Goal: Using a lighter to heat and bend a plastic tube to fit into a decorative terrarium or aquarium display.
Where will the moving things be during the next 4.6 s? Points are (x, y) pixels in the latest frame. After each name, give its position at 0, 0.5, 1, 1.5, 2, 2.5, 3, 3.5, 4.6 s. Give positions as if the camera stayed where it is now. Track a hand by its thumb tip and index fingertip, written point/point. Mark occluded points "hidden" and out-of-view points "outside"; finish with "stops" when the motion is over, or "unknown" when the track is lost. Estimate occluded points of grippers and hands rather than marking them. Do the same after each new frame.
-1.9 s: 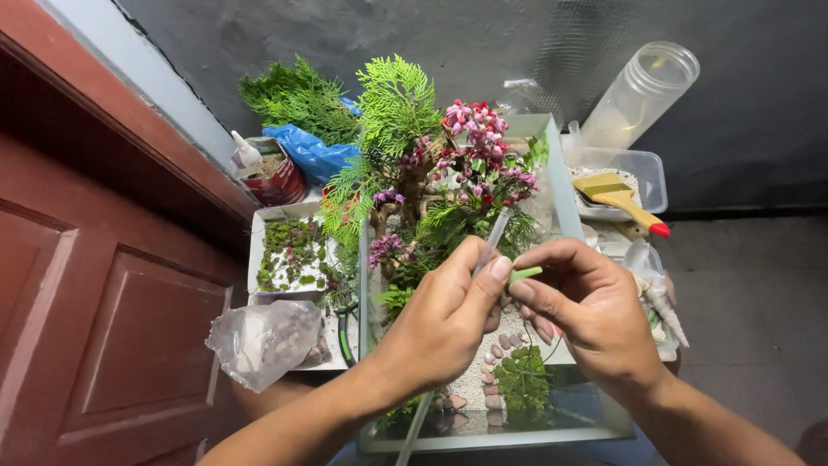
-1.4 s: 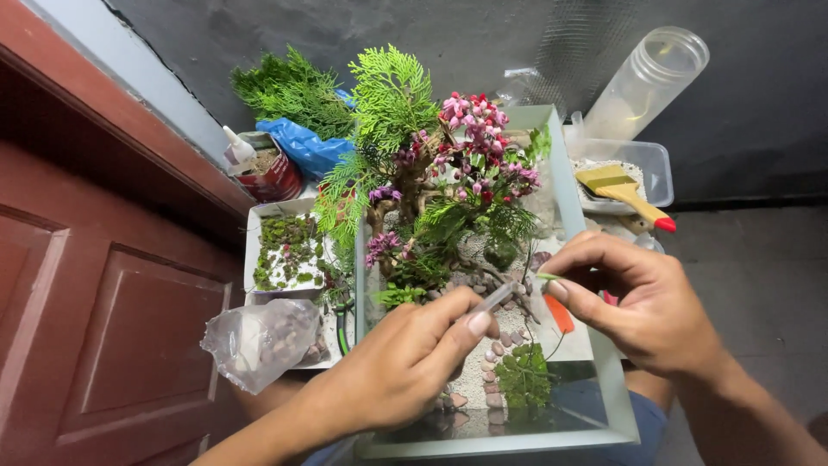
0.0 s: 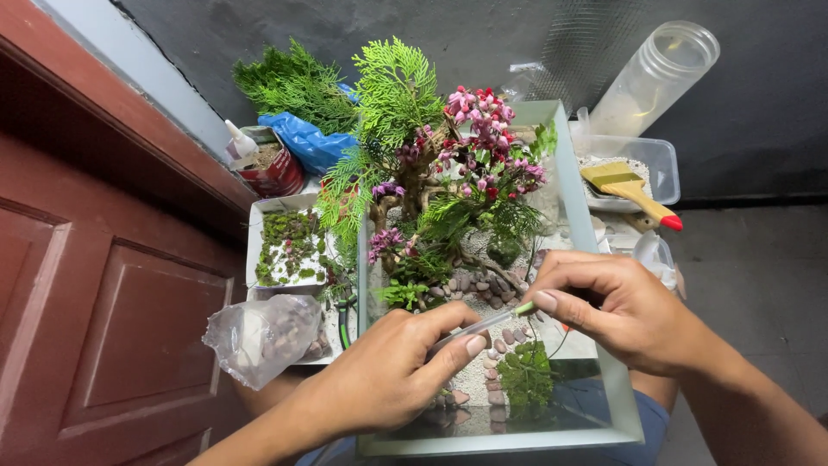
clear plastic tube: (476, 328) (470, 328) (470, 325) (466, 321) (444, 283) (448, 261) (437, 240) (429, 245) (427, 251)
small green plant piece: (525, 308) (530, 306) (524, 304) (531, 312) (541, 259) hidden hidden hidden hidden
left hand: (481, 341)/(480, 346) (479, 340)/(478, 342) (478, 335)/(480, 342) (475, 330)/(466, 348) (442, 301)/(468, 307) (446, 277)/(470, 287) (436, 253)/(462, 262) (427, 257)/(455, 267) (426, 257)/(452, 272)
right hand: (537, 301)/(525, 315) (539, 292)/(545, 323) (537, 307)/(521, 297) (542, 306)/(527, 303) (557, 266)/(548, 259) (507, 274)/(499, 273) (513, 253)/(510, 266) (518, 251)/(500, 256) (511, 257)/(512, 264)

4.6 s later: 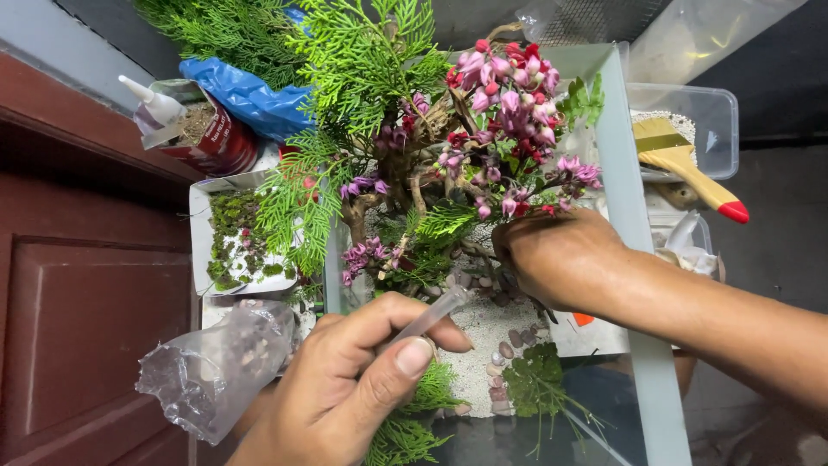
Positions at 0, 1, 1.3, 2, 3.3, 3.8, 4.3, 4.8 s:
right hand: (525, 256)/(525, 262) (528, 255)/(519, 264) (526, 261)/(514, 265) (516, 256)/(503, 262) (512, 252)/(512, 263) (517, 259)/(514, 266) stops

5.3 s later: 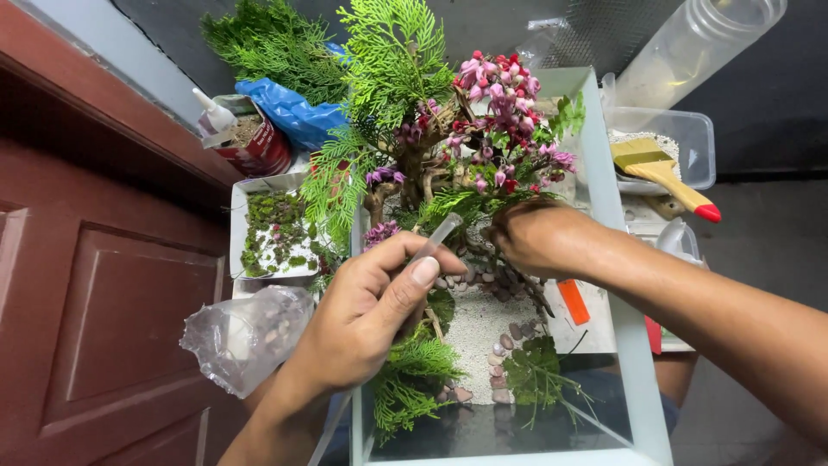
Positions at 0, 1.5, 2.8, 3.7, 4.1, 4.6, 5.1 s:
clear plastic tube: (428, 246) (292, 282) (297, 305) stops
left hand: (430, 268)/(459, 271) (295, 304)/(304, 349) (302, 326)/(318, 357) (300, 324)/(317, 359) (302, 324)/(319, 358) stops
right hand: (498, 240)/(518, 254) (497, 229)/(516, 243) (498, 232)/(520, 256) (503, 237)/(527, 252) (502, 235)/(520, 255) (525, 241)/(533, 254) (522, 243)/(527, 253)

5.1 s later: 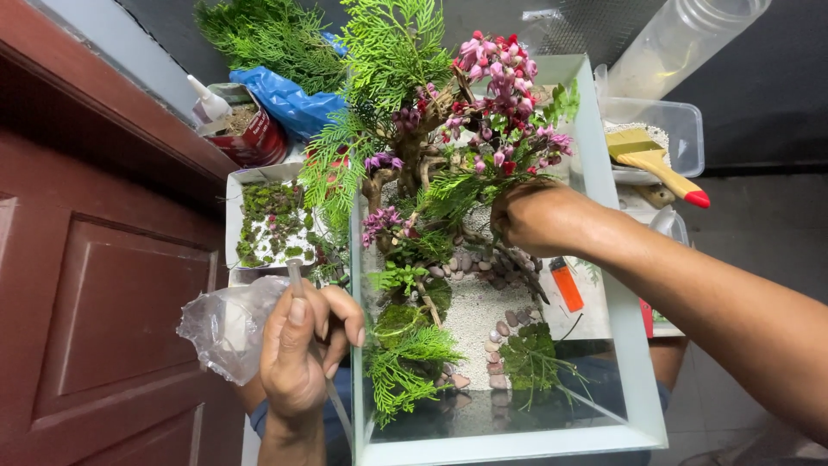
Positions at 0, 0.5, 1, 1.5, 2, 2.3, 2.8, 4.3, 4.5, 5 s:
clear plastic tube: (296, 285) (296, 284) (296, 285) (300, 285) (307, 285) (313, 282) (316, 282) (341, 322) (398, 348) (420, 344)
small green plant piece: hidden hidden hidden hidden hidden hidden hidden hidden (488, 367) (480, 345)
left hand: (303, 303)/(321, 334) (302, 304)/(320, 335) (303, 302)/(321, 336) (306, 304)/(324, 338) (310, 307)/(333, 337) (319, 304)/(337, 332) (320, 301)/(341, 328) (392, 331)/(383, 340) (460, 383)/(457, 336) (476, 358)/(473, 346)
right hand: (518, 230)/(522, 241) (503, 228)/(521, 241) (504, 225)/(526, 245) (525, 231)/(560, 263) (716, 212)/(705, 207) (693, 279)/(701, 281) (666, 311)/(671, 317) (624, 370)/(621, 346) (514, 380)/(523, 371) (506, 352)/(511, 334)

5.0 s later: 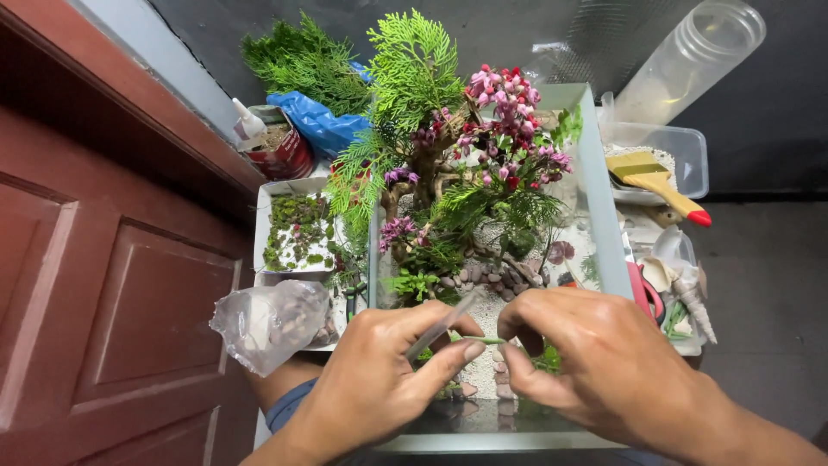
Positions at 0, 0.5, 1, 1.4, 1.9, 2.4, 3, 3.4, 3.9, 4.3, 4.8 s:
clear plastic tube: (430, 334) (415, 300) (457, 305) (466, 306) (471, 306) (471, 307) (473, 314) (475, 318) (469, 325) (468, 326) (383, 280)
small green plant piece: (484, 340) (491, 325) (531, 284) (496, 291) (504, 294) (507, 299) (514, 284) (509, 277) (516, 332) (519, 318) (540, 265)
left hand: (479, 348)/(477, 338) (468, 327)/(480, 327) (462, 322)/(478, 344) (466, 323)/(470, 360) (475, 323)/(467, 361) (475, 324)/(450, 360) (479, 329)/(445, 357) (482, 331)/(443, 363) (476, 343)/(442, 357) (474, 342)/(442, 358) (386, 308)/(409, 329)
right hand: (509, 350)/(514, 334) (510, 336)/(495, 314) (530, 294)/(518, 291) (505, 298)/(488, 290) (511, 303)/(506, 294) (517, 305)/(507, 300) (525, 288)/(521, 281) (520, 283)/(521, 270) (528, 325)/(522, 331) (529, 314)/(523, 318) (550, 272)/(540, 257)

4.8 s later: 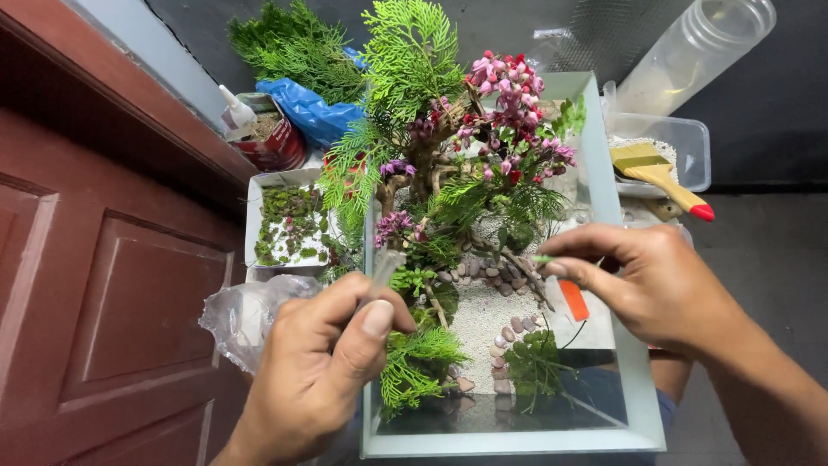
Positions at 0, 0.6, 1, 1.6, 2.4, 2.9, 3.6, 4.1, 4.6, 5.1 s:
clear plastic tube: (379, 282) (418, 243) (411, 220) (405, 236) (400, 239) (399, 243) (400, 241) (401, 241) (413, 240) (410, 237)
left hand: (383, 313)/(407, 333) (422, 270)/(439, 302) (414, 241)/(435, 271) (410, 247)/(435, 276) (404, 251)/(431, 280) (405, 254)/(419, 288) (406, 254)/(428, 285) (407, 252)/(430, 281) (416, 250)/(438, 281) (414, 251)/(436, 278)
right hand: (552, 269)/(542, 253) (526, 250)/(534, 265) (541, 253)/(536, 266) (541, 261)/(530, 269) (549, 262)/(518, 248) (545, 261)/(525, 257) (553, 263)/(511, 240) (546, 265)/(513, 242) stops

